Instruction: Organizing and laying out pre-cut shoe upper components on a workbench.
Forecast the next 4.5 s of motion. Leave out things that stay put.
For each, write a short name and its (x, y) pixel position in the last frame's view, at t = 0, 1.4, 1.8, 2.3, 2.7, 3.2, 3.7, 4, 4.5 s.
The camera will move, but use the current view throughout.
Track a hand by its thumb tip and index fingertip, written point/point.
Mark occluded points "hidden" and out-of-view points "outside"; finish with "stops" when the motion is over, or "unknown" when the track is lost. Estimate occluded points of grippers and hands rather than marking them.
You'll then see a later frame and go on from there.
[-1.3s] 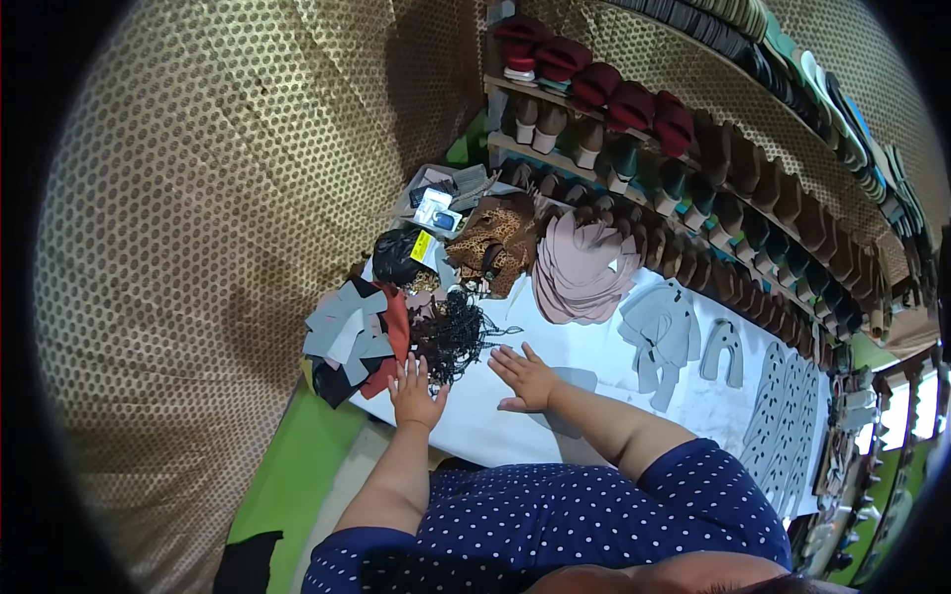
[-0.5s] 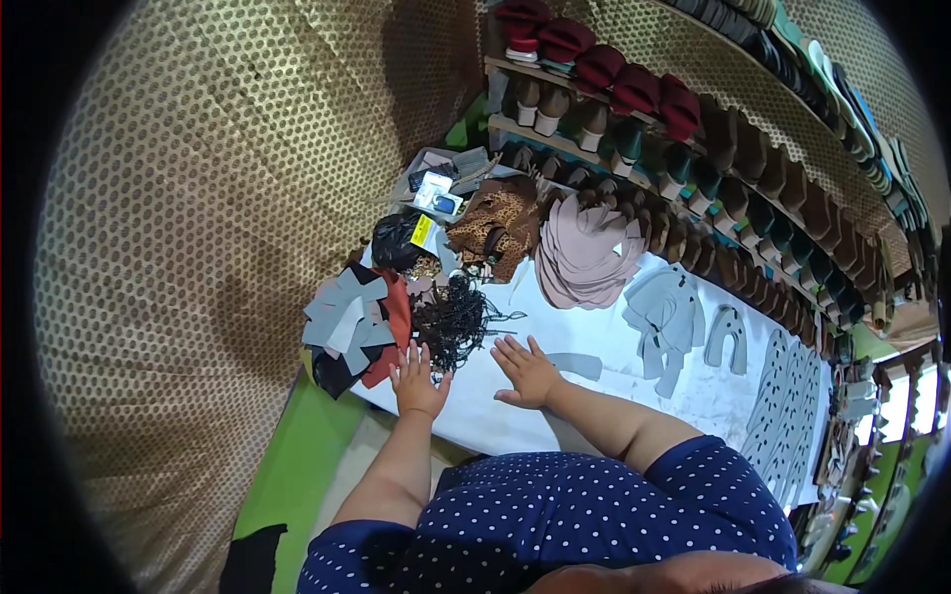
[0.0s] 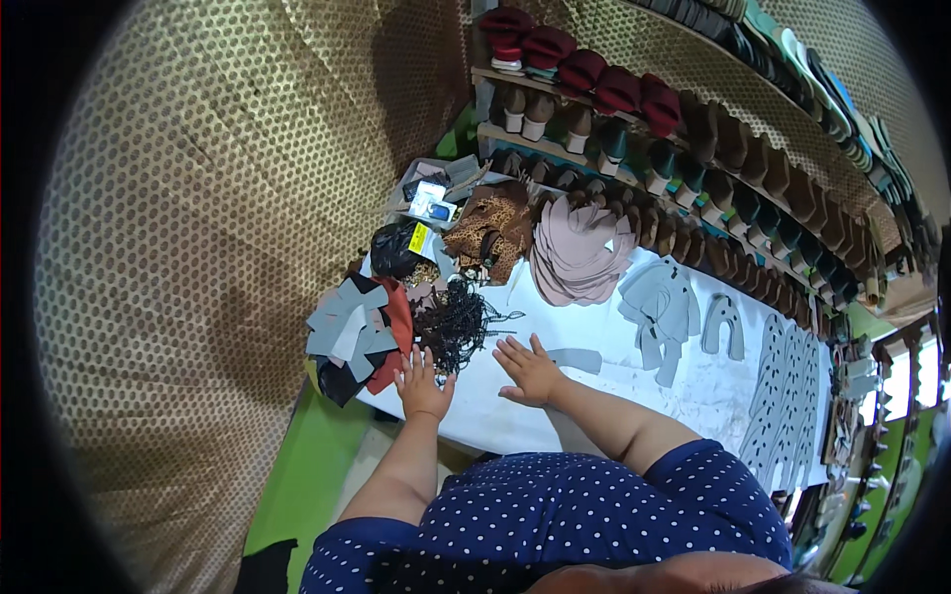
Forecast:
grey U-shaped shoe upper piece: (571, 361) (594, 369) (707, 367) (726, 355) (711, 316) stops
left hand: (452, 377)/(426, 348) (446, 360)/(416, 335) (505, 348)/(478, 321) (585, 387)/(554, 333) (578, 397)/(550, 336) (577, 400)/(548, 340) unknown
right hand: (501, 392)/(497, 350) (617, 358)/(612, 354) (721, 368)/(722, 363) (731, 345)/(728, 339) (713, 306)/(710, 302) (720, 328)/(719, 324) (715, 309)/(713, 305) (705, 316)/(717, 299) unknown

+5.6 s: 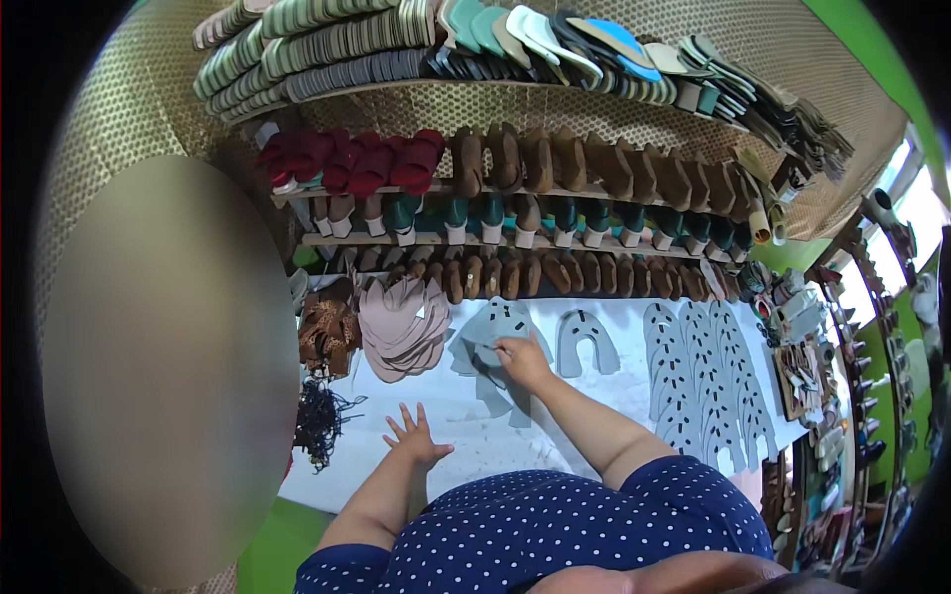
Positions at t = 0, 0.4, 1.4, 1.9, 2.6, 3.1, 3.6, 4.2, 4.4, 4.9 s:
grey U-shaped shoe upper piece: (483, 353) (473, 430) (420, 440) (405, 446) (389, 457) stops
small black strip: hidden hidden hidden hidden hidden hidden hidden (394, 424) (395, 433) (410, 440)
right hand: (498, 353)/(495, 349) (491, 414)/(488, 407) (520, 424)/(523, 408) (502, 446)/(503, 435) (457, 476)/(459, 466) (459, 475)/(462, 463) (463, 471)/(467, 460) (403, 430)/(412, 430) (398, 431)/(403, 437) (412, 437)/(415, 436)

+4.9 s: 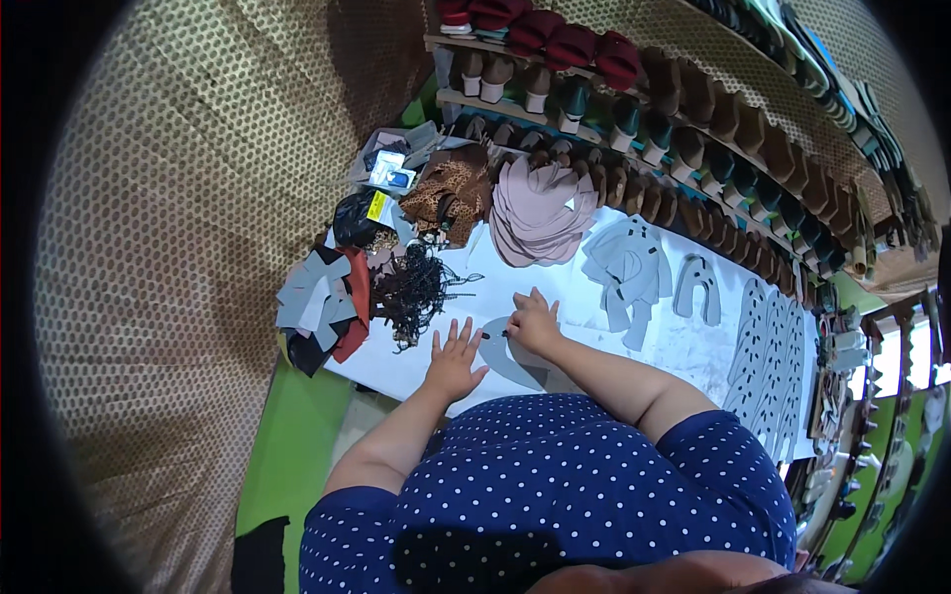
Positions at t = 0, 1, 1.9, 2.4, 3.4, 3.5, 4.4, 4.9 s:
grey U-shaped shoe upper piece: (493, 347) (494, 345) (504, 351) (515, 343) (515, 346) (515, 346) (506, 344) (493, 345)
left hand: (486, 371)/(477, 330) (484, 368)/(478, 330) (498, 337)/(494, 338) (501, 335)/(499, 339) (492, 340)/(491, 346) (492, 340)/(490, 346) (506, 367)/(506, 330) (380, 321)/(372, 306)
right hand: (509, 332)/(512, 331) (519, 351)/(506, 335) (516, 354)/(503, 337) (522, 350)/(513, 330) (525, 344)/(516, 327) (525, 344)/(515, 326) (524, 338)/(521, 303) (522, 335)/(524, 300)

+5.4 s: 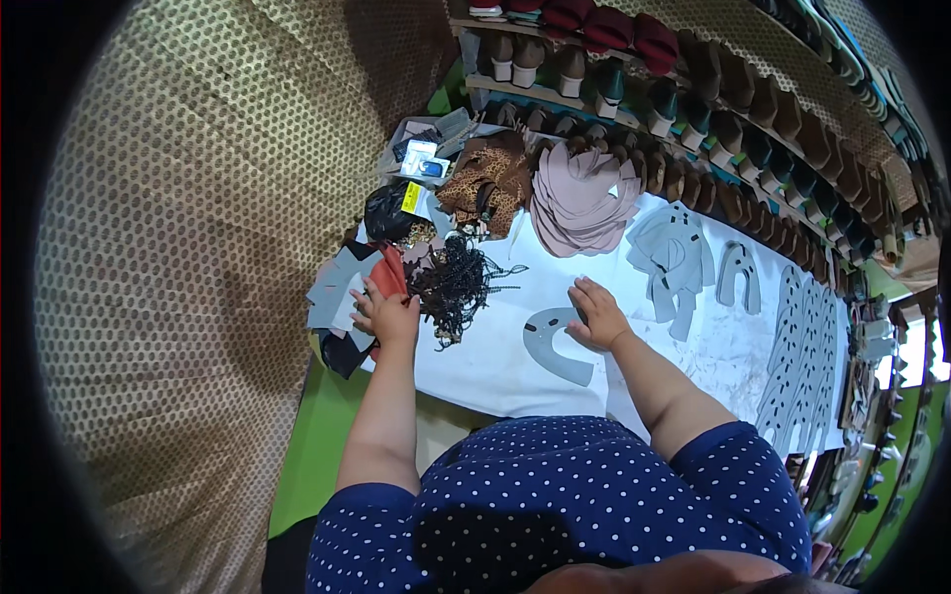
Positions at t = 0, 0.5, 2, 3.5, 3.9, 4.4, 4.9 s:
small black strip: hidden (421, 313) (544, 341) hidden (537, 362) stops
left hand: (413, 300)/(404, 297) (429, 304)/(426, 303) (520, 383)/(517, 335) (535, 351)/(536, 344) (535, 343)/(536, 339) (534, 336)/(533, 338) (524, 355)/(534, 338)
right hand: (571, 326)/(572, 289) (569, 323)/(572, 289) (547, 348)/(550, 343) (548, 370)/(544, 345) (547, 371)/(553, 361) stops

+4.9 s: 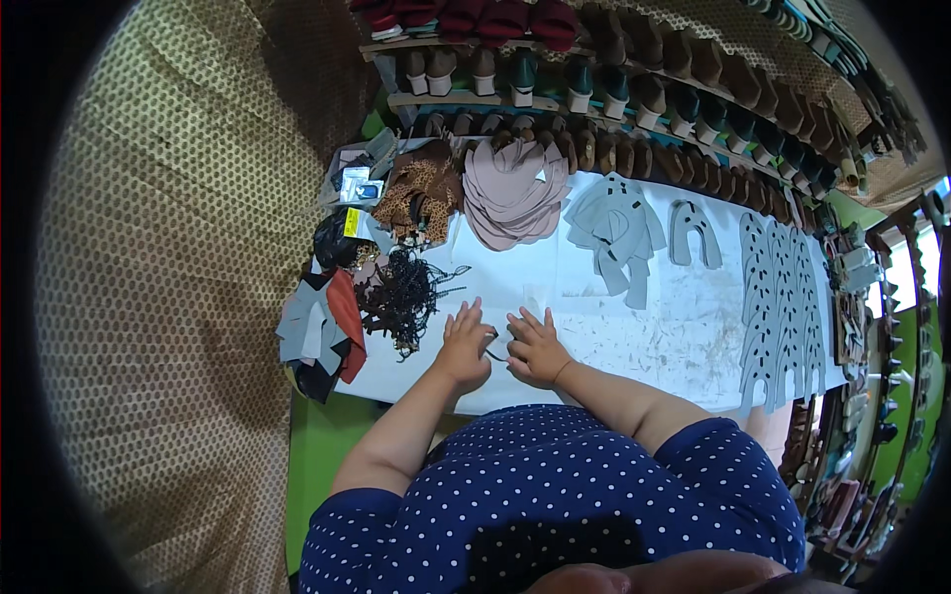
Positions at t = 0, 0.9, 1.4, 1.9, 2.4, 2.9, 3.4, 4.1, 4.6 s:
grey U-shaped shoe upper piece: (501, 342) (494, 332) (488, 326) (489, 320) (477, 326) (461, 331) stops
left hand: (485, 352)/(491, 334) (484, 339)/(485, 318) (485, 341)/(482, 309) (491, 344)/(493, 314) (483, 345)/(473, 309) (389, 359)/(362, 329) (399, 353)/(369, 323) unknown
right hand: (511, 364)/(514, 352) (514, 346)/(519, 309) (538, 303)/(539, 289) (540, 304)/(544, 286) (532, 304)/(543, 281) (534, 301)/(543, 280) (474, 290)/(480, 270) (475, 296)/(482, 267) (470, 303)/(485, 266)

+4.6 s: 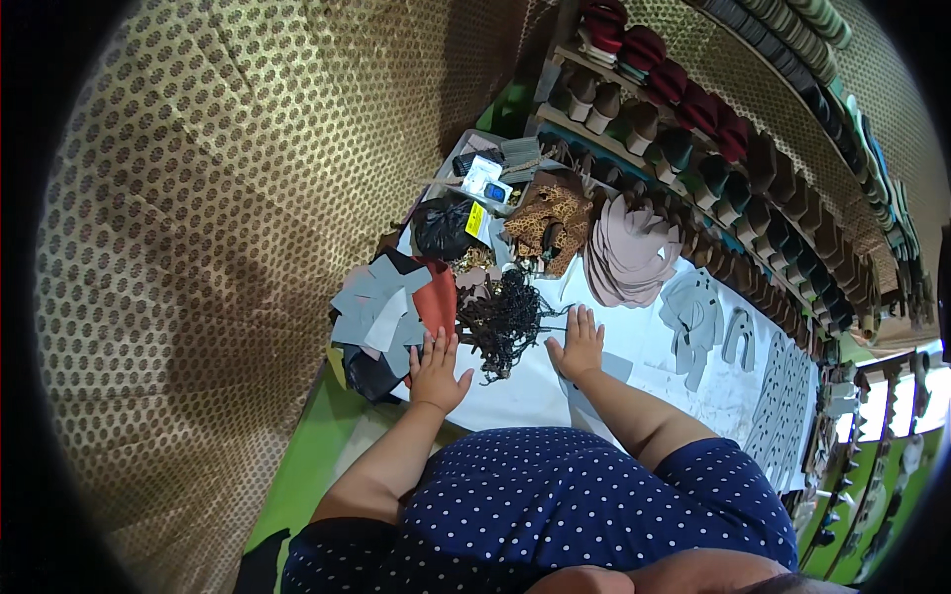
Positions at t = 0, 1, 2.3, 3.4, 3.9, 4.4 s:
right hand: (550, 341)/(574, 310) (546, 356)/(578, 324) (551, 402)/(562, 355) (570, 409)/(572, 365) (571, 415)/(564, 373) (569, 407)/(561, 371)

